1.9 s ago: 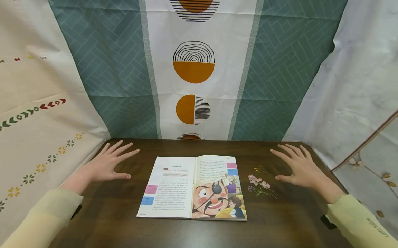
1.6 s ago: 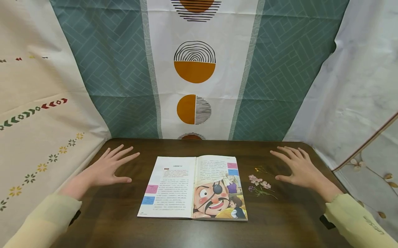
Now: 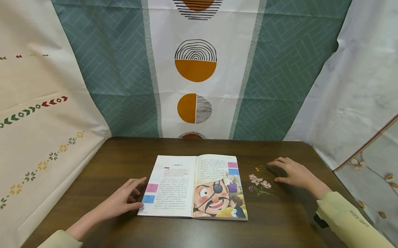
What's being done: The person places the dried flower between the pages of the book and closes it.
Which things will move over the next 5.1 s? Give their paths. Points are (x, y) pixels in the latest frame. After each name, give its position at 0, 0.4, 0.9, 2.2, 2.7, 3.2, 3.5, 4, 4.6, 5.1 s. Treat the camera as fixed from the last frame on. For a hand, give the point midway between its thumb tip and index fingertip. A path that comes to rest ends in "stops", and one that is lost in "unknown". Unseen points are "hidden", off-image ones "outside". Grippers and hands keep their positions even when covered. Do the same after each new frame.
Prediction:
yellow dried flower sprig: (262, 169) (262, 169) (262, 169) (264, 172) (263, 172) (263, 171) (264, 171) (252, 166) (228, 169) (220, 170)
left hand: (143, 192) (144, 194) (145, 200) stops
right hand: (271, 173) (269, 174) (269, 175) (271, 170) (271, 169) (271, 169) (271, 168) (259, 162) (237, 162) (229, 165)

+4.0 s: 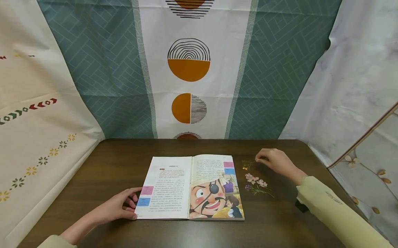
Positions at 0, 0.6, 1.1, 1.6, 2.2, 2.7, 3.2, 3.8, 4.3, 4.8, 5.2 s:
yellow dried flower sprig: (248, 165) (224, 169) (216, 170) (208, 174) (204, 178) stops
right hand: (255, 161) (233, 161) (224, 165) (216, 167) (209, 169) (209, 170) (209, 168) (210, 172) stops

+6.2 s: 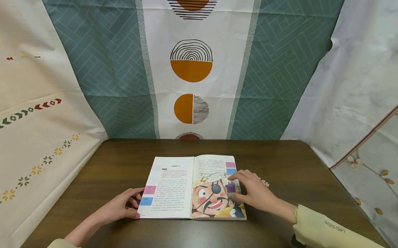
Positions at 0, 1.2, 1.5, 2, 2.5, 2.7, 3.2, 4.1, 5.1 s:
book page with pirate illustration: (218, 187) (217, 187) (217, 187) (217, 186) (217, 185) (217, 184) (217, 183) (214, 182) (201, 178)
right hand: (228, 188) (234, 207) (237, 204) (239, 195) (238, 184) (236, 179) (235, 175) (230, 171) (209, 154)

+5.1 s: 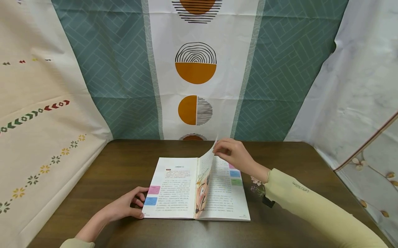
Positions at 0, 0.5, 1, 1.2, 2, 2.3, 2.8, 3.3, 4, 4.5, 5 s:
book page with pirate illustration: (205, 178) (195, 177) (184, 183) (179, 184) (173, 187) stops
right hand: (213, 155) (191, 153) (171, 157) (164, 161) (153, 173) (154, 177) (154, 179) (154, 179) (155, 179) (164, 176) (183, 163)

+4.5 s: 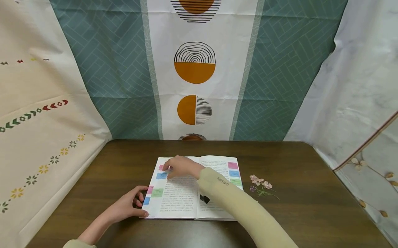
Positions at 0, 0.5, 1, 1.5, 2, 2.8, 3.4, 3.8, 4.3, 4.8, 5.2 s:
right hand: (163, 175) (182, 162) (205, 157) (227, 159) (241, 163) (261, 179) (270, 191) (274, 199) stops

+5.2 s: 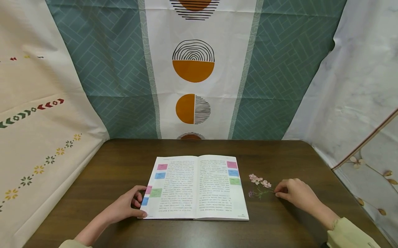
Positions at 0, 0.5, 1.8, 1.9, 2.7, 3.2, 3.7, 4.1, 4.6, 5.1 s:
purple dried flower sprig: (259, 194) (264, 202) (256, 185) (255, 184) (230, 162) (218, 163) (213, 166) (211, 170) (210, 176) (211, 175)
right hand: (275, 196) (274, 195) (265, 175) (264, 173) (242, 165) (231, 164) (227, 168) (225, 171) (224, 177) (224, 178)

